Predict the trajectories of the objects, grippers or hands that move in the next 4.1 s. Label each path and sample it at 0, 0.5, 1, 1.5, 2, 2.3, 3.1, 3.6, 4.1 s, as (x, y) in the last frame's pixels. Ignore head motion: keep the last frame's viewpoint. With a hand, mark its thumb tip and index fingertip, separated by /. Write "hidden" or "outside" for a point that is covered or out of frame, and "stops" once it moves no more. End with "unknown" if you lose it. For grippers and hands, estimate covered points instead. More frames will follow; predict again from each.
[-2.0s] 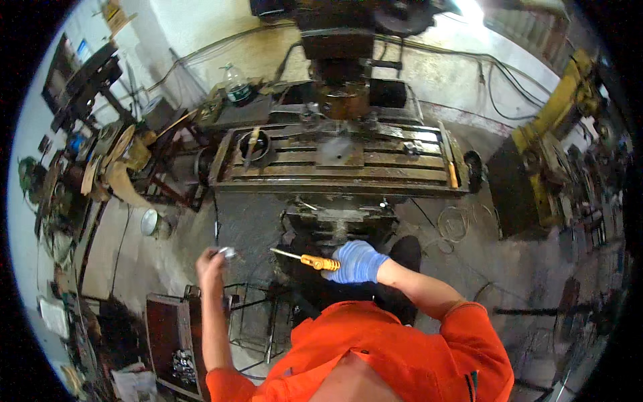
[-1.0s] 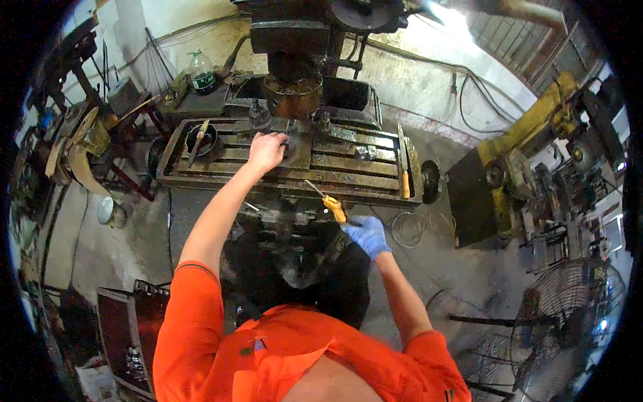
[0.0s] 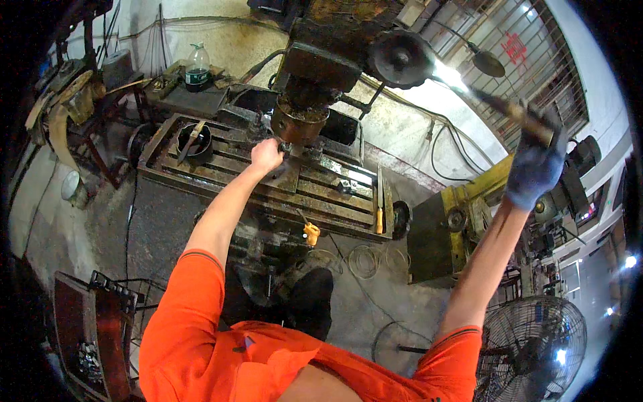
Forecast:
long machine feed lever: (498, 105) (452, 140) (444, 149) (441, 146) (428, 167) (448, 150) (467, 149) (506, 99) (503, 90)
small metal block: hidden hidden hidden hidden hidden hidden (56, 315) (109, 210) (123, 236)
left hand: (282, 154)/(276, 148) (282, 154)/(273, 147) (212, 184)/(210, 172) (65, 320)/(61, 317) (77, 363)/(70, 360) (79, 346)/(78, 353) (48, 310)/(50, 305) (101, 204)/(104, 204) (118, 229)/(120, 229)
right hand: (556, 136)/(546, 113) (496, 199)/(481, 198) (471, 201)/(463, 184) (452, 189)/(458, 195) (442, 201)/(443, 202) (468, 198)/(472, 190) (494, 190)/(489, 174) (543, 114)/(551, 100) (327, 246)/(327, 244)

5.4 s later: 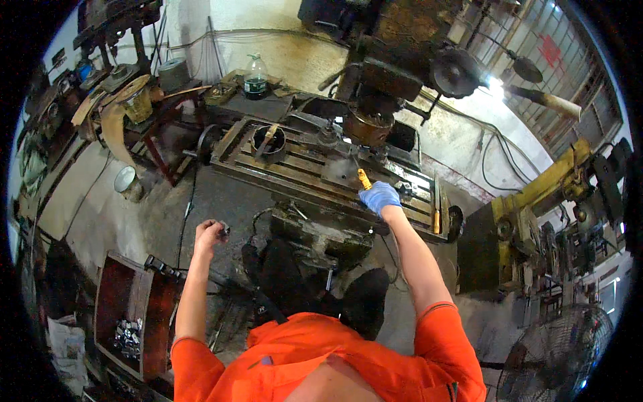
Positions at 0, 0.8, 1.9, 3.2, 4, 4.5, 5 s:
yellow air blow gun: (363, 178) (391, 212) (377, 227) stops
long machine feed lever: (533, 95) (533, 95) (533, 95) (497, 145) (494, 149) (487, 154) (481, 158)
wooden-handled oil brush: (266, 140) (266, 140) (266, 140) (267, 138) (338, 151) (350, 164) (347, 163)
small metal block: (224, 230) (336, 162) (345, 152) hidden hidden hidden hidden
left hand: (222, 224)/(223, 226) (334, 166)/(337, 160) (344, 157)/(334, 143) (263, 154)/(259, 138) (333, 153)/(332, 151) (339, 164)/(340, 163) (336, 166)/(336, 162)
right hand: (362, 193)/(374, 197) (384, 223)/(386, 218) (560, 136)/(560, 120) (532, 199)/(515, 194) (526, 200)/(510, 207) (517, 207)/(499, 198) (505, 212)/(488, 210)

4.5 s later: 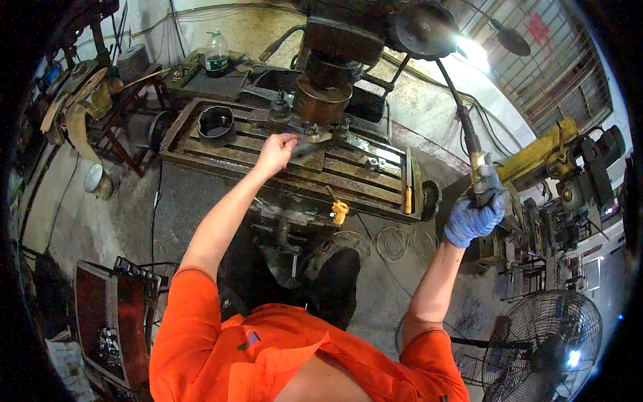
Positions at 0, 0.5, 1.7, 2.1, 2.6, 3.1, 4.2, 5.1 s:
yellow air blow gun: (341, 210) (341, 210) (341, 210) (341, 210) (341, 210) (340, 209) (323, 160) (294, 206)
long machine feed lever: (468, 128) (461, 132) (492, 101) (518, 83) (521, 52) (527, 62) stops
wooden-handled oil brush: (306, 140) (303, 140) (298, 134) (282, 130) (215, 116) (217, 122) stops
left hand: (294, 140)/(296, 139) (290, 143)/(291, 138) (290, 140)/(288, 133) (271, 137)/(270, 130) (212, 129)/(208, 119) (197, 141)/(190, 127) (186, 260)/(187, 260) (197, 244)/(196, 234)
right hand: (505, 194)/(483, 182) (490, 200)/(468, 195) (544, 152)/(542, 134) (571, 99)/(571, 86) (583, 57)/(578, 58) (342, 225)/(342, 223) (323, 177)/(340, 182) (300, 227)/(316, 227)

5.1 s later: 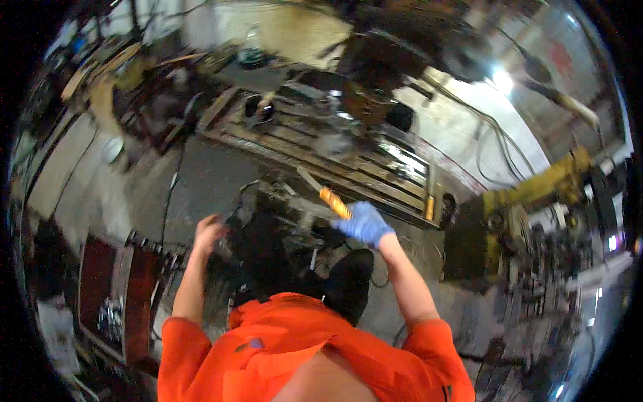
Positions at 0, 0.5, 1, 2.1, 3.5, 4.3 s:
yellow air blow gun: (332, 199) (269, 253) (295, 239) (283, 236) (370, 211) (369, 211)
small metal block: hidden hidden (103, 304) (153, 187) (336, 135) (352, 128)
left hand: (221, 226)/(220, 216) (210, 221)/(217, 217) (105, 305)/(100, 307) (144, 184)/(151, 176) (332, 141)/(334, 134) (347, 134)/(344, 124)
right hand: (334, 220)/(348, 222) (281, 267)/(294, 261) (308, 258)/(315, 253) (291, 257)/(296, 242) (369, 216)/(373, 214) (598, 143)/(599, 122)

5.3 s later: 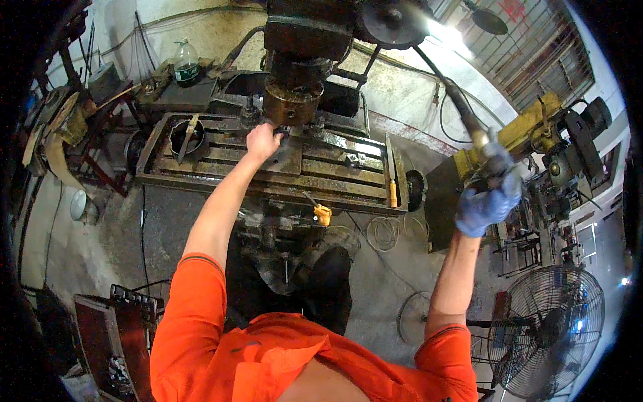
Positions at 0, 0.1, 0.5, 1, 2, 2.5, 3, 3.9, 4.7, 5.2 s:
long machine feed lever: (462, 105) (463, 108) (459, 102) (459, 102) (466, 108) (462, 109) (462, 108) (443, 122) (463, 128) (478, 140)
wooden-handled oil brush: (188, 137) (188, 137) (188, 137) (185, 136) (157, 161) (180, 160) (268, 134) (186, 137) stops
left hand: (280, 136)/(272, 132) (283, 136)/(275, 131) (257, 138)/(254, 124) (188, 157)/(183, 142) (147, 172)/(153, 161) (165, 168)/(166, 162) (259, 137)/(258, 135) (182, 152)/(180, 143) (80, 310)/(75, 310) (120, 367)/(112, 363)
right hand: (505, 168)/(490, 156) (513, 177)/(493, 167) (515, 178)/(491, 158) (515, 178)/(495, 154) (520, 172)/(500, 152) (512, 179)/(494, 157) (512, 182)/(490, 159) (482, 188)/(461, 190) (490, 168)/(486, 161) (510, 148)/(514, 152)

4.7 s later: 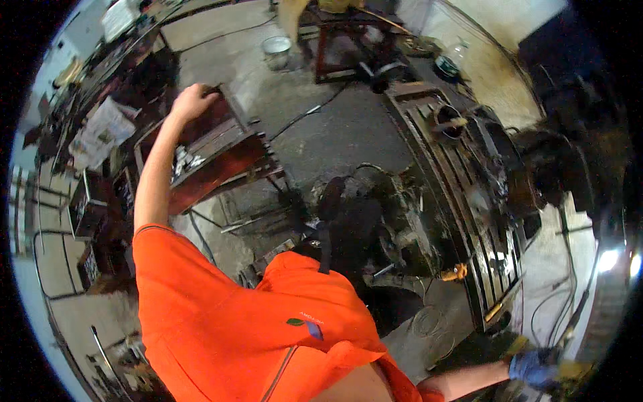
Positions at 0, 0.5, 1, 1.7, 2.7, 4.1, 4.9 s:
yellow air blow gun: (456, 272) (456, 272) (456, 272) (453, 265) (474, 237) (454, 268) (454, 268)
long machine feed lever: (576, 317) (588, 325) hidden hidden hidden hidden (596, 305)
small metal block: hidden (180, 151) (223, 121) (321, 72) (404, 177) (494, 195) (491, 192)
left hand: (216, 95)/(210, 90) (178, 161)/(175, 151) (174, 157)/(177, 144) (310, 67)/(321, 66) (402, 165)/(402, 168) (487, 201)/(492, 195) (487, 195)/(482, 186)
right hand: (557, 355)/(558, 349) (587, 345)/(583, 352) unknown

